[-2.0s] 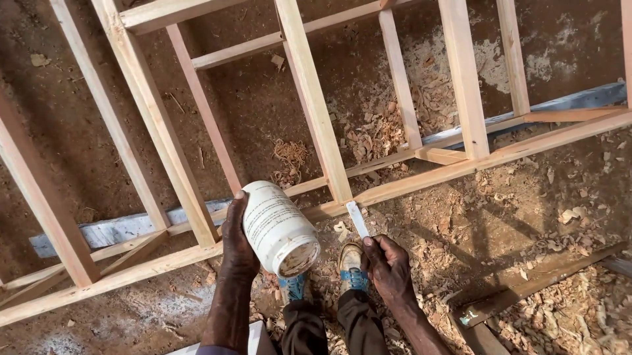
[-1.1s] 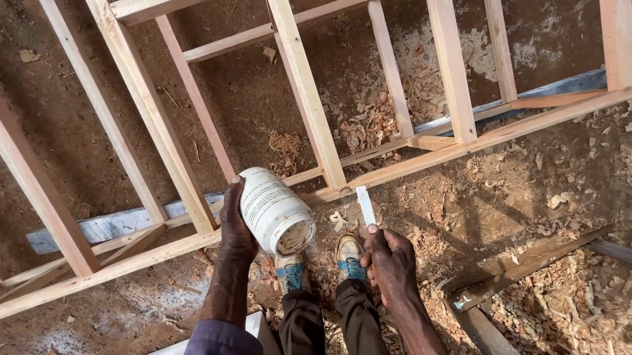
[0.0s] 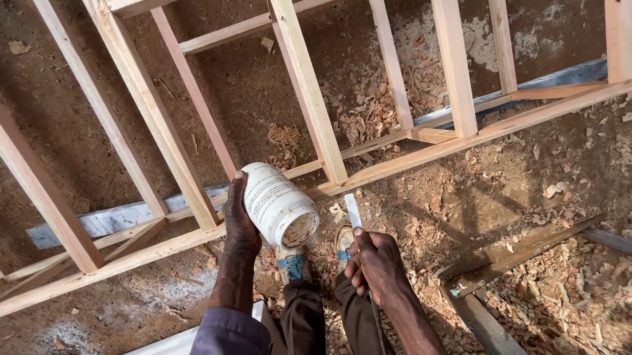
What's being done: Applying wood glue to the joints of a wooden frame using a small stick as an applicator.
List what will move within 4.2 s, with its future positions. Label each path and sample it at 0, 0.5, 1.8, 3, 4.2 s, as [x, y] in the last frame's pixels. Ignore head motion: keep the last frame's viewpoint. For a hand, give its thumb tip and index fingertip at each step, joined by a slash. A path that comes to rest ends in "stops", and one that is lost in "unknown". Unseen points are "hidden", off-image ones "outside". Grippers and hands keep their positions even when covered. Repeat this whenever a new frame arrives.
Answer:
white plastic glue jar: [278, 205] [278, 207] [281, 203] [279, 208] [270, 225]
flat glue applicator stick: [358, 231] [353, 217] [341, 219] [343, 218] [334, 245]
left hand: [244, 172]/[258, 180] [243, 171]/[259, 178] [244, 171]/[259, 179] [244, 168]/[258, 176] [227, 200]/[248, 198]
right hand: [359, 226]/[350, 251] [356, 216]/[343, 240] [338, 219]/[329, 245] [344, 214]/[328, 241] [334, 210]/[328, 232]

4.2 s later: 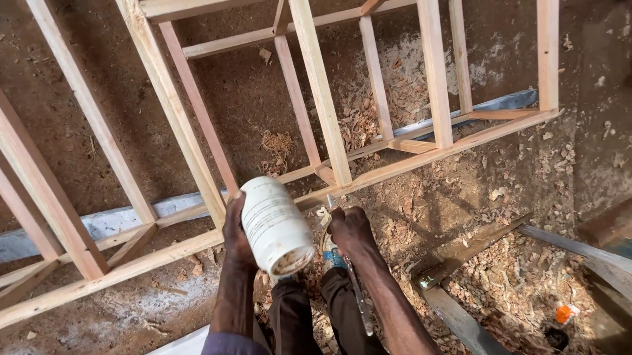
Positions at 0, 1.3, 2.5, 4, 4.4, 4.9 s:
white plastic glue jar: [275, 227] [261, 272] [217, 266] [270, 320] [267, 321] [278, 326]
flat glue applicator stick: [341, 242] [363, 228] [397, 197] [323, 317] [321, 311] [329, 312]
left hand: [236, 204]/[252, 201] [227, 247]/[241, 234] [185, 238]/[185, 237] [233, 314]/[251, 297] [236, 304]/[255, 301] [248, 309]/[261, 300]
right hand: [341, 211]/[335, 231] [357, 222]/[360, 212] [393, 197]/[396, 191] [338, 308]/[348, 284] [331, 286]/[325, 297] [306, 323]/[302, 324]

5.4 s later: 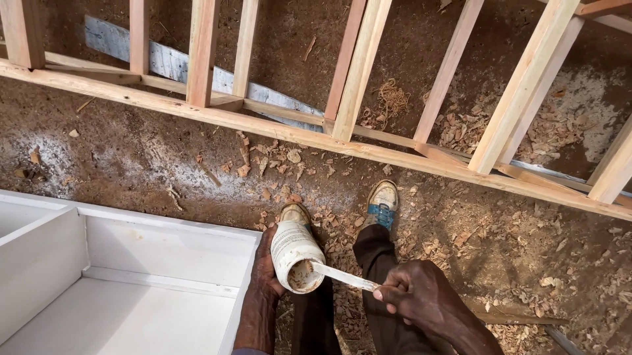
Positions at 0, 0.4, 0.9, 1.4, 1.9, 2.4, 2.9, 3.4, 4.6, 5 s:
white plastic glue jar: [297, 256] [298, 241] [232, 166] [241, 106] [244, 110] [246, 103] [244, 107] [247, 104] [246, 95] [247, 101]
flat glue applicator stick: [361, 283] [363, 286] [376, 221] [360, 190] [365, 185] [373, 181] [354, 183] [369, 181] [379, 159] [367, 156]
left hand: [274, 228]/[283, 228] [270, 213]/[292, 210] [201, 115]/[206, 130] [205, 53]/[229, 62] [210, 48]/[236, 64] [209, 50]/[230, 76] [207, 49]/[228, 69] [210, 45]/[231, 76] [205, 46]/[225, 80] [205, 48]/[224, 81]
right hand: [376, 291]/[391, 307] [380, 297]/[376, 293] [384, 235]/[377, 229] [360, 204]/[368, 183] [370, 200]/[366, 178] [390, 208]/[379, 183] [362, 204]/[362, 176] [381, 207]/[373, 186] [408, 191]/[385, 172] [401, 186]/[366, 153]

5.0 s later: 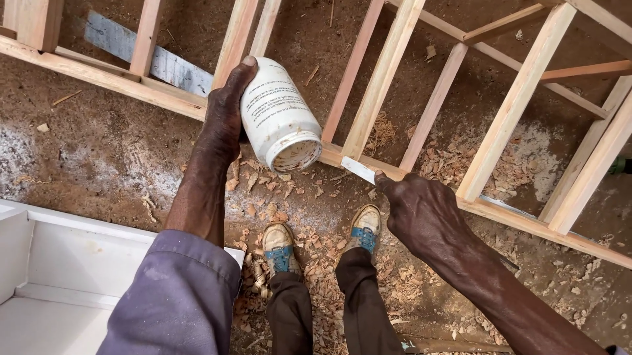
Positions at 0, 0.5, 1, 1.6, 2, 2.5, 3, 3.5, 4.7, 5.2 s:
white plastic glue jar: [278, 115] [277, 115] [276, 117] [277, 118] [275, 118] [275, 116] [277, 112] [271, 119] [222, 280] [7, 210]
flat glue applicator stick: [378, 178] [392, 209] [374, 206] [361, 206] [343, 204] [358, 206] [352, 205] [360, 206] [358, 207] [385, 98]
left hand: [252, 61]/[257, 94] [252, 61]/[256, 93] [250, 61]/[260, 82] [250, 61]/[260, 81] [250, 62]/[261, 77] [247, 61]/[259, 79] [251, 60]/[261, 82] [247, 62]/[255, 90] [192, 220]/[215, 224] outside
right hand: [409, 208]/[376, 176] [397, 220]/[390, 202] [376, 232]/[382, 204] [359, 231]/[366, 201] [333, 231]/[345, 202] [354, 230]/[359, 203] [350, 227]/[351, 200] [359, 224]/[360, 199] [374, 220]/[351, 212] [386, 129]/[360, 112]

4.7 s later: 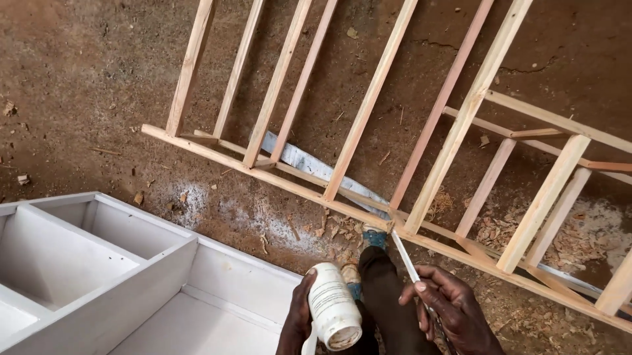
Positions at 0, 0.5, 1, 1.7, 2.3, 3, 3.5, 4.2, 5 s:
white plastic glue jar: [333, 306] [267, 259] [113, 156] [152, 138] [271, 138] [270, 142] stops
flat glue applicator stick: [415, 277] [430, 225] [359, 240] [257, 261] [305, 229] [319, 219] [322, 221] [312, 228] [311, 228]
left hand: [320, 268]/[329, 272] [221, 233]/[234, 224] [107, 96]/[138, 116] [180, 104]/[190, 132] [300, 129]/[284, 132] stops
right hand: [423, 286]/[411, 279] [429, 242]/[418, 228] unknown

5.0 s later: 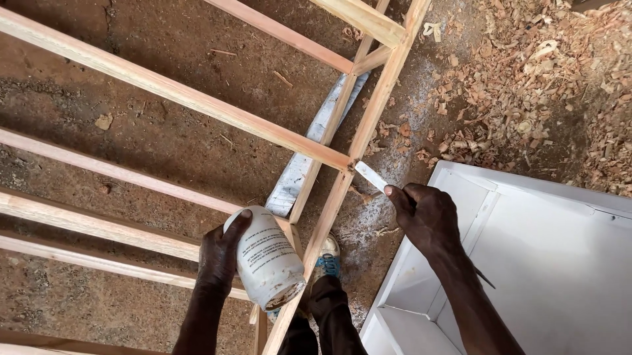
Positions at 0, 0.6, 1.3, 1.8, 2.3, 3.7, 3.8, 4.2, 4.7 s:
flat glue applicator stick: [394, 195] [393, 193] [384, 189] [388, 185] [364, 196] [365, 212] [366, 201] [365, 205] [381, 184]
right hand: [388, 188]/[415, 214] [387, 191]/[413, 215] [382, 185]/[394, 208] [389, 182]/[392, 195] [358, 196]/[361, 210] [359, 210]/[352, 193] [362, 202]/[354, 186] [365, 209]/[357, 190] [387, 197]/[367, 174]

